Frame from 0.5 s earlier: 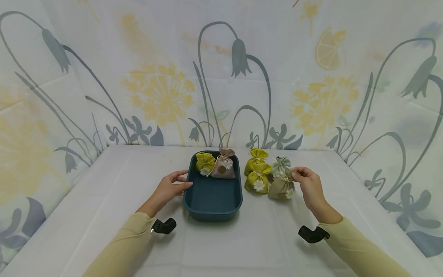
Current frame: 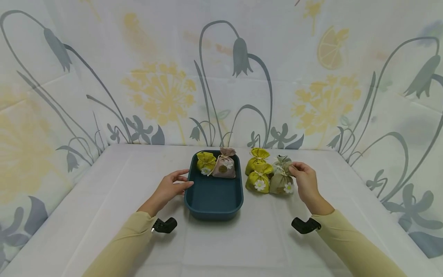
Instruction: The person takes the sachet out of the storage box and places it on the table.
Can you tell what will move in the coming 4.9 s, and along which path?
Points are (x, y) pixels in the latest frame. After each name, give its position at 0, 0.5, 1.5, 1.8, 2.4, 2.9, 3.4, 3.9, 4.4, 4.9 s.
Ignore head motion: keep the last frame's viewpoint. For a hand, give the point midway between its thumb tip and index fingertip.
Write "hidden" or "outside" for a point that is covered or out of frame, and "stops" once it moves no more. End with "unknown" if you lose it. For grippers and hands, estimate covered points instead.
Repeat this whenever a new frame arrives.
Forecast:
olive-beige sachet: (281, 183) (281, 184) (289, 174) stops
right hand: (289, 165) (291, 166) (297, 167) (289, 166) (272, 161) (257, 156) (239, 148) (226, 141) (229, 146) (230, 152)

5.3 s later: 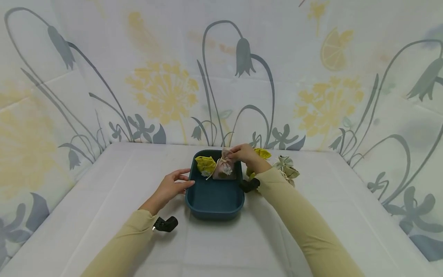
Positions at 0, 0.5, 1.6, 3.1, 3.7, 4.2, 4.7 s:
dusty pink sachet: (224, 167) (224, 172) (249, 179) (262, 196) (261, 198) stops
right hand: (230, 155) (231, 159) (256, 165) (271, 182) (276, 177) (268, 177) (255, 174)

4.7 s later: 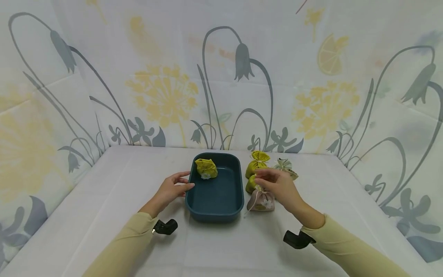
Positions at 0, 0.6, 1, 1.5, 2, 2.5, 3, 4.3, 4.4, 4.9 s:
yellow sachet with white flower: (206, 168) (206, 168) (206, 168) (206, 168) (206, 168) (206, 168) (206, 169) (207, 183) (208, 185) (218, 192)
right hand: (255, 176) (240, 172) (231, 167) (223, 162) (215, 156) (210, 159) (208, 162) (212, 168) (213, 169) (226, 175)

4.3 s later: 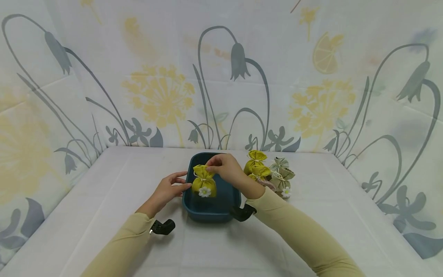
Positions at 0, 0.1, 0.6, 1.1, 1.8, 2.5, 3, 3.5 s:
yellow sachet with white flower: (204, 183) (205, 185) (215, 192) (228, 193) (265, 201) (287, 201) stops
right hand: (209, 168) (210, 169) (222, 174) (242, 179) (276, 182) (300, 184) (296, 182) (292, 182)

